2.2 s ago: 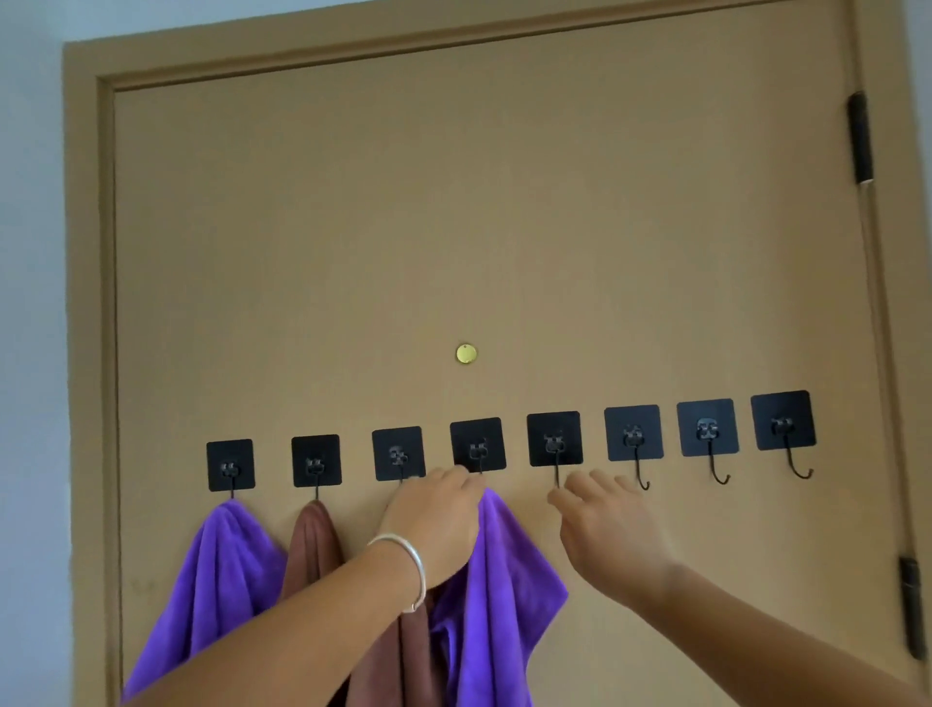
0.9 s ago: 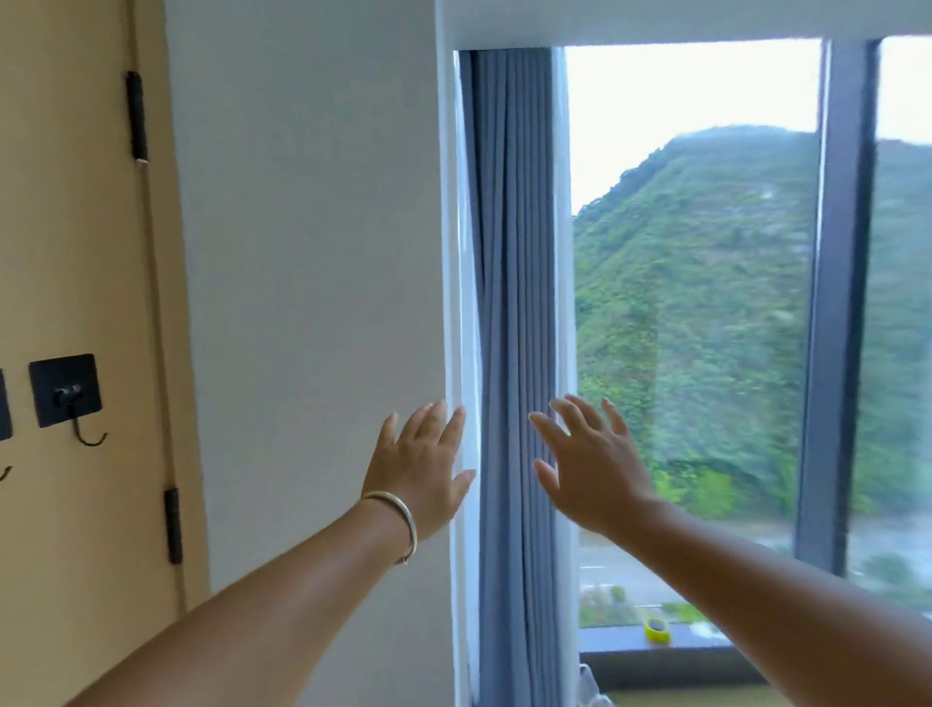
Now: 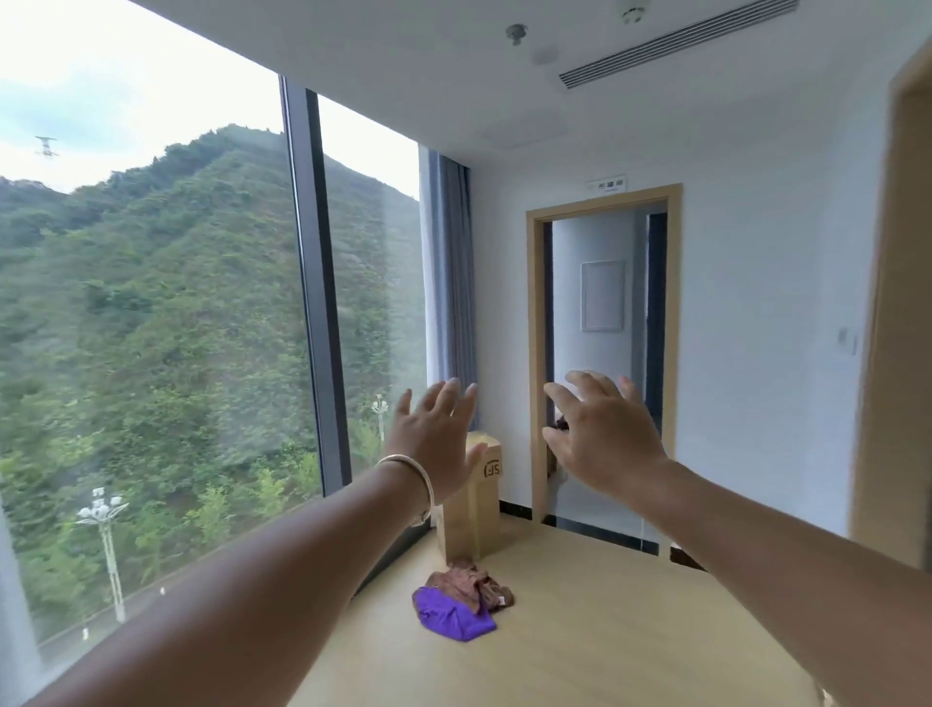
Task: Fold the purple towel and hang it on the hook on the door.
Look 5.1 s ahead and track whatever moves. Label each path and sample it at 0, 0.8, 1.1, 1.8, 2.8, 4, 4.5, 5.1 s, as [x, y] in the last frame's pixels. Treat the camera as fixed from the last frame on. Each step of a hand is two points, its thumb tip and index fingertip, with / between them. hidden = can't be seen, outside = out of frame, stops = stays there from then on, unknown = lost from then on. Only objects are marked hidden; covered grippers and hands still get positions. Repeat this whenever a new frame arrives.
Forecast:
left hand: [488, 436]/[475, 374] [683, 405]/[672, 368] [687, 381]/[678, 351] [713, 363]/[708, 339] [671, 352]/[667, 337] [503, 393]/[490, 386] [473, 468]/[459, 468] [499, 603]/[490, 612]
right hand: [545, 425]/[549, 385] [725, 406]/[729, 381] [729, 386]/[736, 366] [740, 366]/[746, 348] [689, 353]/[691, 342] [520, 392]/[509, 385] [483, 459]/[471, 457] [499, 585]/[485, 588]

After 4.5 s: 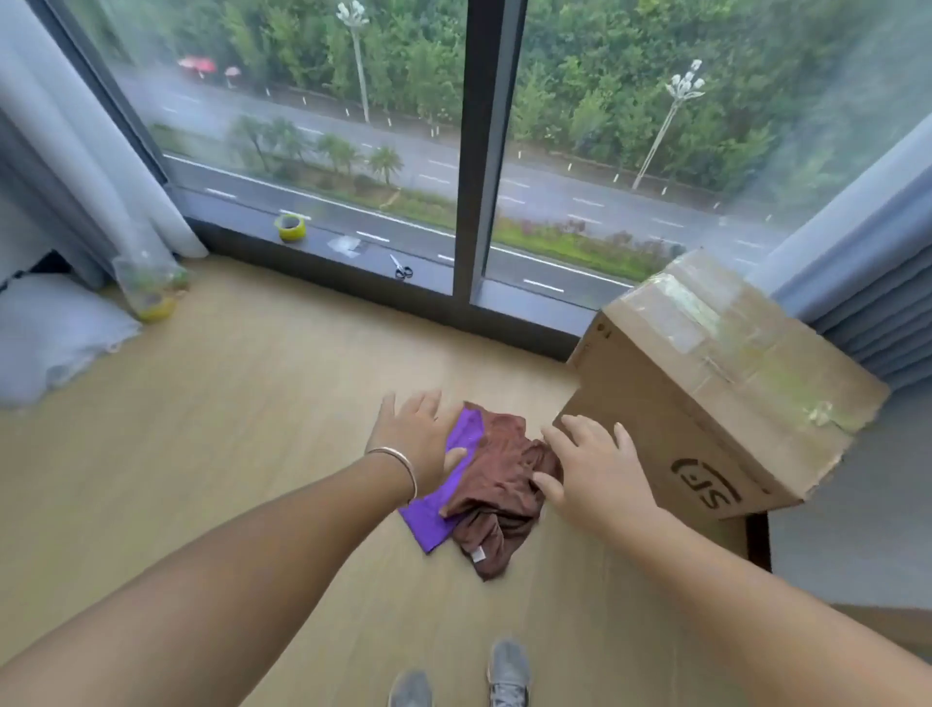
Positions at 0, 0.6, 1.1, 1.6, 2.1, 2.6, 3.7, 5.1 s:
purple towel: [441, 493] [441, 493] [430, 496] [401, 487] [209, 597] outside outside outside
left hand: [465, 441]/[459, 391] [424, 561]/[416, 544] [425, 542]/[421, 547] [409, 518]/[411, 515] [211, 584]/[219, 576] outside [343, 635]/[329, 644] outside
right hand: [533, 468]/[543, 417] [458, 555]/[454, 526] [456, 543]/[454, 523] [438, 516]/[443, 513] [306, 533]/[303, 534] [203, 665]/[192, 670] [357, 620]/[344, 619] outside

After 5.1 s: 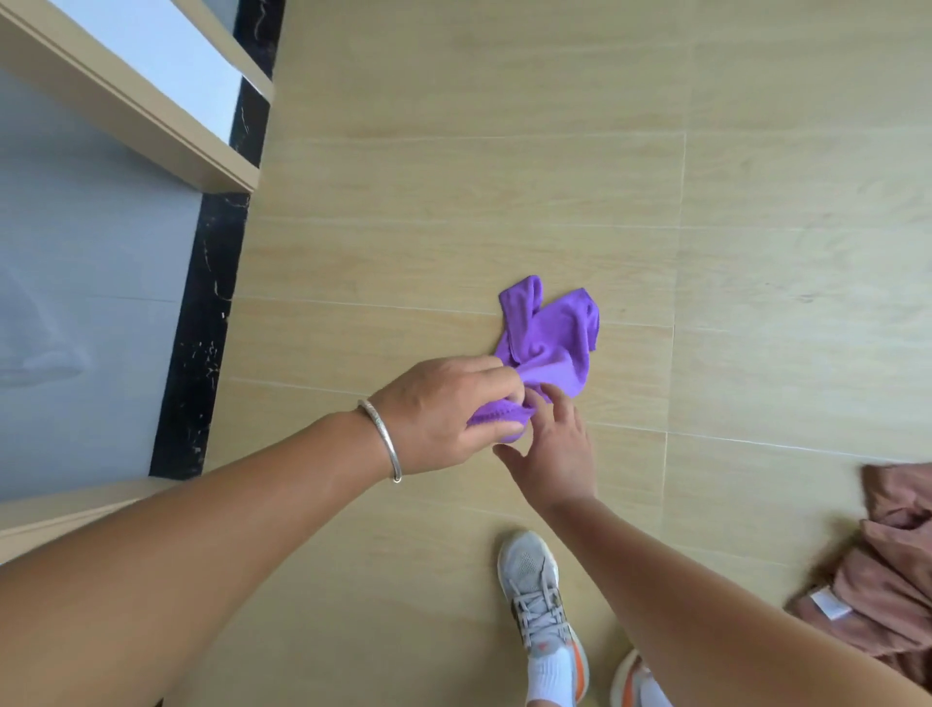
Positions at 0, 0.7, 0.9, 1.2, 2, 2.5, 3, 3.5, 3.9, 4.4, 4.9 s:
purple towel: [546, 347] hidden hidden hidden [745, 631] [741, 596] [669, 504] [659, 502] [659, 502] [656, 484] [687, 608]
left hand: [518, 420]/[509, 408] [379, 110]/[380, 140] outside outside outside [558, 492]/[564, 494] [567, 389]/[567, 373] [584, 511]/[595, 465] [588, 485]/[606, 450] [549, 518]/[566, 504] [534, 546]/[541, 511]
right hand: [496, 452]/[520, 401] [730, 231]/[718, 235] outside outside outside [803, 560]/[800, 563] [760, 437]/[770, 418] [668, 526]/[670, 477] [663, 514]/[661, 468] [711, 556]/[682, 526] [770, 621]/[759, 579]

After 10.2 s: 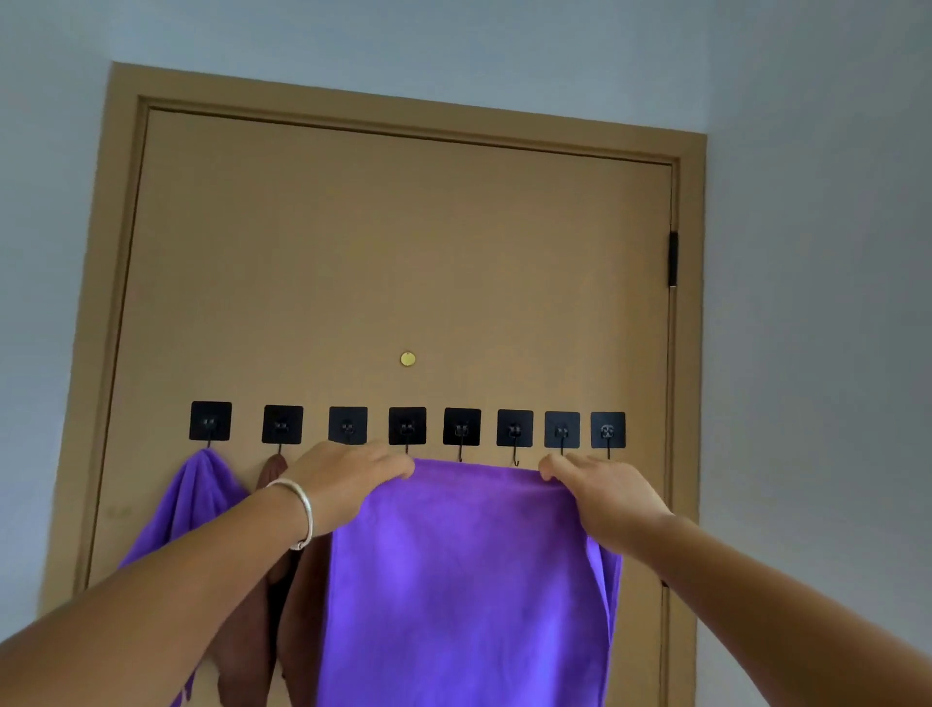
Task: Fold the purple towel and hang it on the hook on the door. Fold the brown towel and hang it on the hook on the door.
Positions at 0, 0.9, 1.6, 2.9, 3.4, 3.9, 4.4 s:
purple towel: [469, 583] [465, 512] [475, 549] hidden hidden hidden hidden
left hand: [347, 475]/[404, 469] [418, 489]/[433, 471] [437, 488]/[436, 491] outside unknown
right hand: [590, 488]/[544, 469] [498, 476]/[488, 469] [520, 504]/[509, 492] unknown

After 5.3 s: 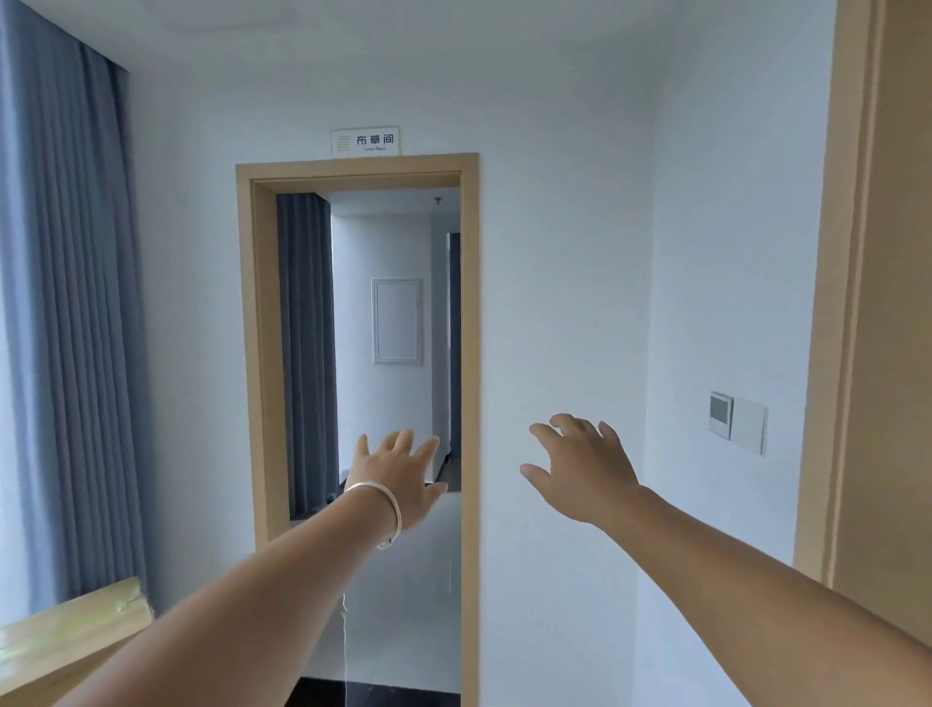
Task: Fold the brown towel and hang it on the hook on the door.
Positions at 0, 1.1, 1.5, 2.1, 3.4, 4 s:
left hand: [444, 476]/[437, 430] [333, 407]/[324, 386] [177, 448]/[157, 429] outside outside outside
right hand: [525, 458]/[534, 425] [362, 396]/[365, 382] [218, 431]/[214, 416] [36, 560]/[7, 553] outside outside

